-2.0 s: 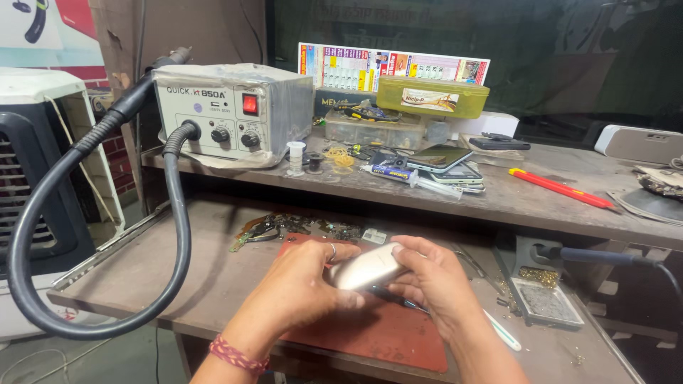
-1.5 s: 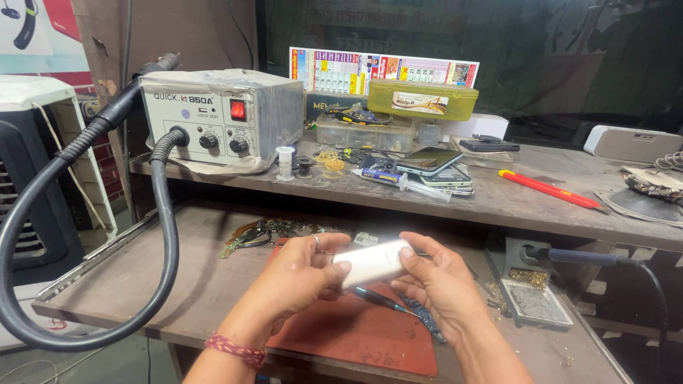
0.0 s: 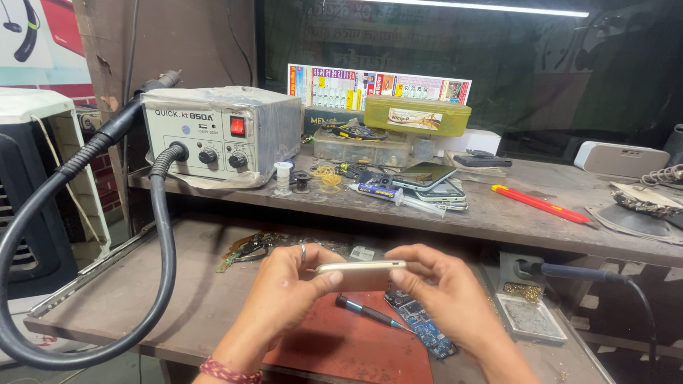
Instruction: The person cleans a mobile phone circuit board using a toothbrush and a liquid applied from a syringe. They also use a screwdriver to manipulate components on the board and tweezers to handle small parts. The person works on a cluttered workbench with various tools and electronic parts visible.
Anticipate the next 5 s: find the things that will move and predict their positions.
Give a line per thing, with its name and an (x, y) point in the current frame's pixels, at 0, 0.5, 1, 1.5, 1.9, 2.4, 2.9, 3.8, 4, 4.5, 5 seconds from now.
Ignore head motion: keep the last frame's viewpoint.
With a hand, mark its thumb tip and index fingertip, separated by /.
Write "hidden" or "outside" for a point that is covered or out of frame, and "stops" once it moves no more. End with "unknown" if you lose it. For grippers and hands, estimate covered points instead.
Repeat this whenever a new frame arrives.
cream keypad mobile phone: (361, 272) (360, 274) (372, 275) (359, 270) (363, 278) (361, 275) (359, 280) (337, 283) (340, 280) (352, 267) (379, 272)
left hand: (339, 278)/(343, 270) (339, 280)/(343, 272) (341, 271)/(352, 273) (348, 281)/(346, 254) (360, 300)/(360, 275) (357, 300)/(363, 273) (355, 287)/(358, 272) (333, 253)/(330, 250) (332, 255)/(325, 249) (334, 261)/(338, 260) (353, 271)/(361, 290)
right hand: (392, 276)/(387, 260) (391, 278)/(386, 274) (397, 283)/(387, 273) (400, 262)/(403, 244) (394, 267)/(405, 240) (389, 270)/(401, 249) (377, 281)/(393, 230) (360, 315)/(364, 243) (371, 300)/(374, 243) (396, 266)/(418, 232) (397, 261)/(432, 209)

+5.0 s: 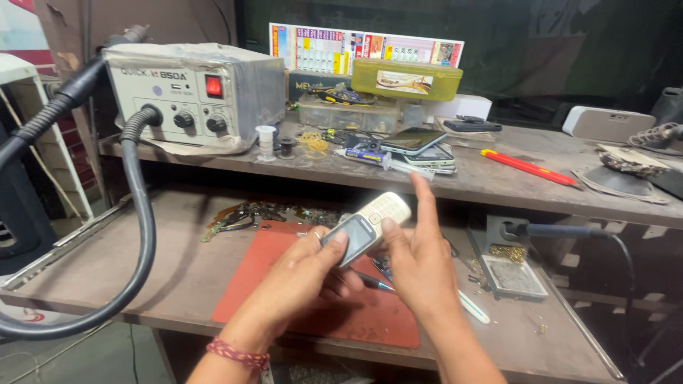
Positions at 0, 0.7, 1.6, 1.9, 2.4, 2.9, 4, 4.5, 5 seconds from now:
cream keypad mobile phone: (365, 229) (301, 236) (268, 263) (267, 265) (267, 257) stops
black and blue precision screwdriver: (376, 283) (376, 283) (376, 283) (376, 283) (376, 283) (340, 266) (430, 229) (435, 227) (420, 228)
blue phone circuit board: (408, 288) (408, 288) (408, 288) (408, 288) (408, 288) (408, 288) (408, 288) (412, 282) (390, 284)
left hand: (341, 235)/(350, 254) (292, 193)/(295, 222) (286, 267)/(276, 232) (282, 268)/(271, 243) (286, 216)/(281, 216) (327, 282)/(338, 260) (368, 277)/(398, 258) (373, 269)/(397, 263) (347, 291)/(361, 264)
right hand: (385, 224)/(421, 171) (324, 251)/(321, 228) (324, 241)/(330, 234) (341, 246)/(346, 237) (351, 265)/(353, 253) (348, 284)/(353, 276) (422, 231)/(428, 224) (427, 230)/(432, 223) (416, 230)/(421, 225)

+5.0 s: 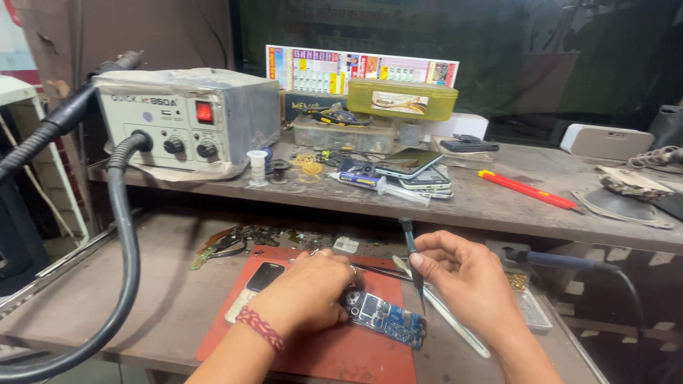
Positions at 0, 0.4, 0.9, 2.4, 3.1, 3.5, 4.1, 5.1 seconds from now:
black and blue precision screwdriver: (414, 262) (379, 265) (373, 266) (407, 269) (405, 270) (402, 274) stops
blue phone circuit board: (384, 317) (361, 318) (365, 319) (374, 321) stops
left hand: (340, 320)/(356, 290) (316, 337)/(327, 296) (326, 337)/(332, 297) (368, 344)/(370, 306) (365, 343)/(372, 304) (367, 342)/(373, 304) (366, 341)/(369, 300) (354, 337)/(359, 300)
right hand: (412, 256)/(417, 250) (379, 265)/(385, 254) (372, 267)/(379, 256) (408, 269)/(411, 258) (407, 273)/(408, 261) (404, 276)/(403, 262) (401, 276)/(399, 262) (403, 276)/(405, 261)

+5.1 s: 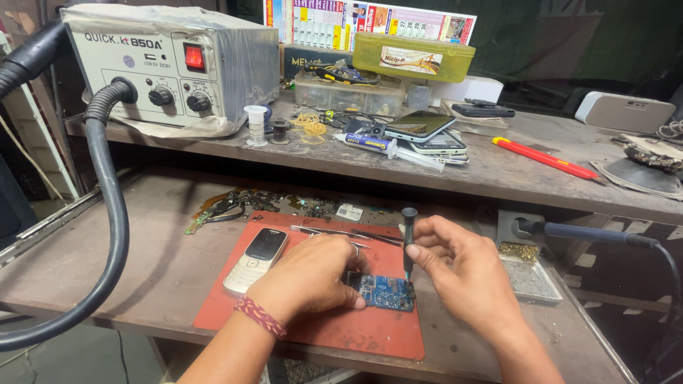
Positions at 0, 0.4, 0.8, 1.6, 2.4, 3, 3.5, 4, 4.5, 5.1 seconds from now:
black and blue precision screwdriver: (409, 249) (409, 242) (384, 243) (364, 245) (344, 248) (342, 247) (344, 251) (353, 243) (334, 253) (341, 235)
blue phone circuit board: (379, 291) (377, 291) (372, 290) (366, 290) (359, 290) (357, 288) (357, 287) (362, 288) (355, 289) (356, 289)
left hand: (358, 310)/(363, 272) (356, 310)/(362, 271) (338, 305)/(342, 260) (335, 310)/(339, 270) (310, 301)/(331, 262) (312, 297)/(326, 274) (313, 296)/(323, 269) (313, 301)/(321, 270) (314, 299)/(324, 271) (310, 300)/(316, 275)
right hand: (413, 248)/(414, 233) (411, 241)/(414, 227) (385, 246)/(389, 236) (367, 248)/(370, 233) (347, 251)/(351, 239) (345, 253)/(351, 241) (347, 256)/(349, 242) (354, 249)/(357, 240) (341, 260)/(339, 247) (346, 242)/(344, 229)

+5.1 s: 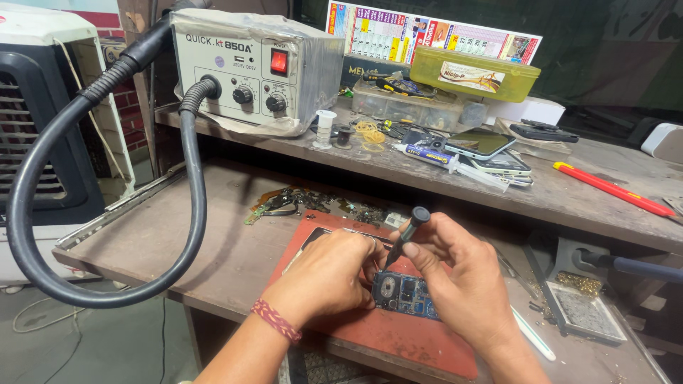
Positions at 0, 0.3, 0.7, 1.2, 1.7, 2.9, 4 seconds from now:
black and blue precision screwdriver: (402, 241) (401, 244) (407, 242) (411, 244) (407, 251) (411, 246) (435, 225)
left hand: (364, 300)/(371, 277) (364, 300)/(370, 276) (364, 297)/(378, 270) (366, 300)/(376, 276) (366, 299)/(376, 275) (367, 301)/(377, 274) (366, 238)/(367, 235)
right hand: (406, 248)/(406, 235) (405, 251)/(403, 238) (412, 249)/(409, 234) (414, 253)/(412, 239) (408, 258)/(410, 243) (412, 256)/(414, 240) (440, 228)/(441, 207)

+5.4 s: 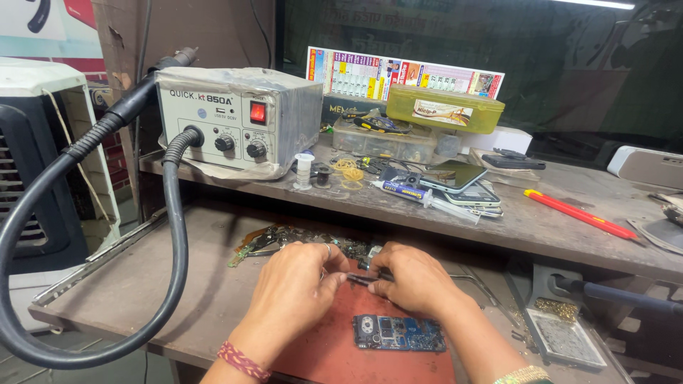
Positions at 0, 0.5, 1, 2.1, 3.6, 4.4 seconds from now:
black and blue precision screwdriver: (362, 278) (383, 306) (383, 311) (376, 277) (365, 276) (365, 276)
dark metal tweezers: hidden (371, 263) (396, 272) (416, 267) (386, 281) (383, 280)
left hand: (341, 278)/(343, 267) (352, 249)/(329, 217) (346, 297)/(358, 283) (336, 273)/(351, 268) (357, 351)/(358, 314) (353, 344)/(363, 293)
right hand: (374, 290)/(377, 278) (384, 275)/(376, 277) (394, 281)/(391, 269) (406, 279)/(406, 270) (380, 288)/(380, 276) (379, 290)/(377, 276)

